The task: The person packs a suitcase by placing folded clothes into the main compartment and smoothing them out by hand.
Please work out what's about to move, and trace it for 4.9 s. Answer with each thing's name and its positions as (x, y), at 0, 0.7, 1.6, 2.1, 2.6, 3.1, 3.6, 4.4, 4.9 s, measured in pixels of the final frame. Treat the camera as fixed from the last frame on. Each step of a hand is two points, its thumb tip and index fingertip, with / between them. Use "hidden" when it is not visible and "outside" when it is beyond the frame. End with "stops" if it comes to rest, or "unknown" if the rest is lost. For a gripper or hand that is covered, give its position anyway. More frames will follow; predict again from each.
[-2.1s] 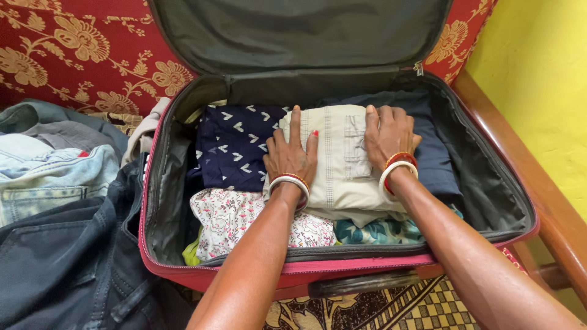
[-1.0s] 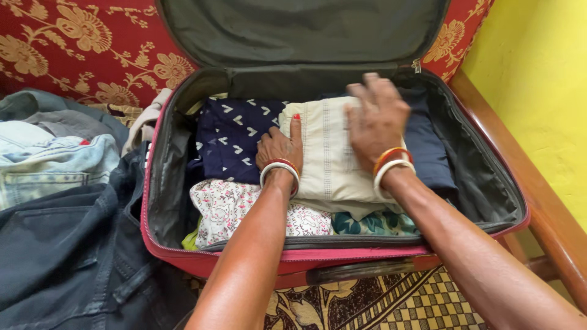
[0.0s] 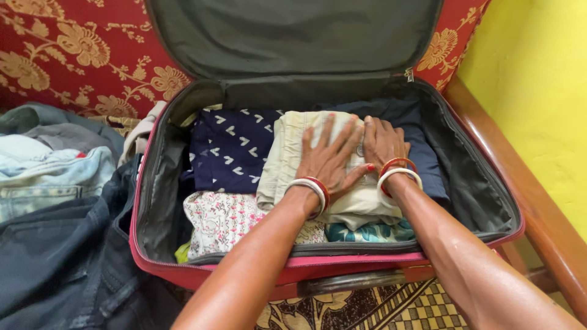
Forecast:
folded beige cargo shorts: (326, 165) (336, 164) (344, 172) (278, 112) (248, 144) (244, 148) (242, 141) (241, 143) (236, 141)
left hand: (369, 167)/(358, 125) (317, 130)/(277, 124) (309, 143)/(284, 143) (247, 63)/(205, 70) (241, 135)/(206, 95) (258, 148)/(249, 113) (258, 139)/(240, 106) (245, 130)/(227, 101) (242, 128)/(223, 99)
right hand: (371, 121)/(369, 124) (378, 119)/(388, 124) (385, 145)/(376, 145) (344, 72)/(335, 76) (294, 136)/(298, 116) (258, 145)/(260, 116) (264, 140)/(264, 113) (261, 144)/(274, 107) (259, 144)/(267, 109)

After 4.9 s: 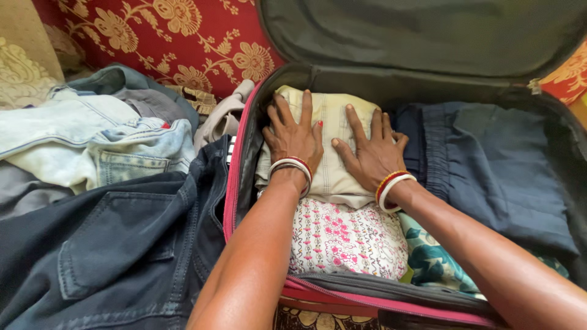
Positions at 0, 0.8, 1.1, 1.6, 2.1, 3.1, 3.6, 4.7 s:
folded beige cargo shorts: (328, 145) (348, 121) stops
light blue faded jeans: (101, 142) (101, 142) (101, 142) (67, 130) (38, 139) (417, 130) (305, 182) (423, 135)
left hand: (318, 124)/(305, 89) (325, 165)/(310, 157) (243, 120)/(225, 98) (158, 146)/(126, 124) (130, 138)/(118, 122) outside (318, 202)/(301, 148) outside
right hand: (335, 145)/(350, 107) (341, 181)/(349, 154) (299, 164)/(306, 143) (202, 206)/(210, 171) (195, 215)/(206, 178) outside (427, 196)/(471, 163) outside

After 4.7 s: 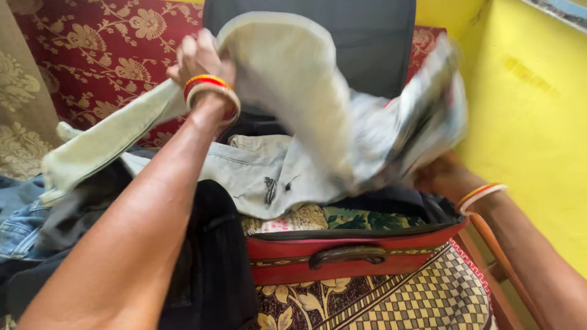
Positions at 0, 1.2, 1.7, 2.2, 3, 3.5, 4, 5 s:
light blue faded jeans: (303, 138) (274, 175) (277, 174) (278, 171) (275, 170) (294, 149) (274, 145) (271, 171)
left hand: (226, 62)/(215, 54) (330, 183)/(314, 163) (341, 200)/(320, 163) (319, 181)/(309, 174) (319, 165)/(306, 170) (346, 194)/(328, 162) (241, 141)/(236, 124) (357, 212)/(362, 203)
right hand: (417, 183)/(411, 162) (404, 159)/(399, 164) (425, 130)/(411, 133) (404, 163)/(413, 169) (393, 171)/(387, 171) (482, 27)/(477, 35) (438, 113)/(419, 120) (391, 177)/(396, 183)

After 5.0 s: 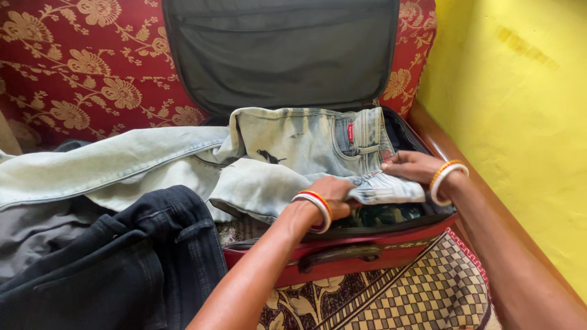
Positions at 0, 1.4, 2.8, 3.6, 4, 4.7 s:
light blue faded jeans: (248, 165) (250, 159) (243, 162) (261, 151) (257, 146) (270, 123)
left hand: (347, 205)/(353, 195) (327, 187)/(329, 167) (318, 182)/(327, 143) (302, 177)/(299, 150) (257, 149)/(248, 137) (186, 94)/(185, 92)
right hand: (384, 164)/(389, 169) (370, 108)/(362, 101) (359, 194)/(352, 159) (446, 100)/(464, 81) (481, 78)/(504, 70) (515, 58)/(546, 45)

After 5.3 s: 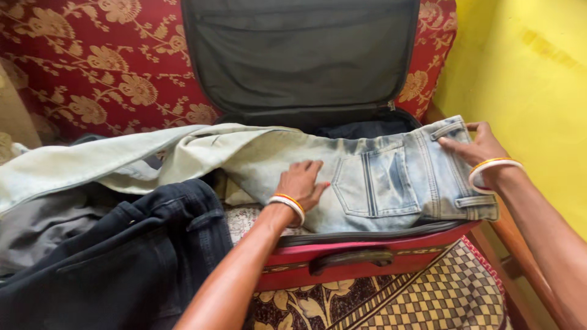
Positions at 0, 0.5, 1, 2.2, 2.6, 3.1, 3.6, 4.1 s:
light blue faded jeans: (280, 167) (289, 167) (297, 168) (289, 167) (290, 166) (296, 164) (293, 163) (295, 158)
left hand: (322, 187)/(317, 164) (341, 200)/(330, 164) (321, 145)/(313, 142) (299, 150)/(303, 152) (262, 135)/(290, 137) (276, 156)/(271, 132) (229, 149)/(228, 132) (213, 129)/(209, 123)
right hand: (441, 144)/(462, 135) (468, 160)/(466, 145) (468, 134)/(489, 116) (367, 171)/(370, 159) (361, 154)/(363, 131) (403, 151)/(404, 138) (403, 161)/(404, 154) (424, 151)/(422, 142)

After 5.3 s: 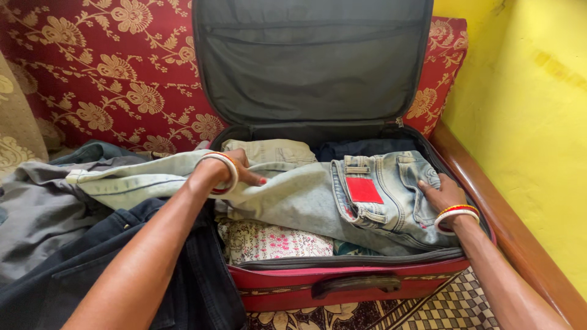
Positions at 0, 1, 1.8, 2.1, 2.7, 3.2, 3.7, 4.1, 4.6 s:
light blue faded jeans: (307, 194) (314, 183) (302, 184) (299, 183) (299, 182) (299, 172) (299, 179) (297, 172) (367, 181)
left hand: (261, 186)/(243, 170) (291, 158)/(291, 144) (255, 173)/(250, 177) (222, 179)/(207, 184) (198, 154)/(205, 152) (199, 115)/(197, 106) (207, 134)/(203, 149) (197, 121)/(196, 117) (312, 196)/(321, 184)
right hand: (421, 183)/(438, 176) (418, 173)/(433, 154) (363, 196)/(363, 175) (364, 196)/(364, 176) (364, 195)/(364, 176) (364, 193)/(364, 174) (363, 193)/(363, 174) (364, 193)/(363, 174) (366, 193)/(367, 176)

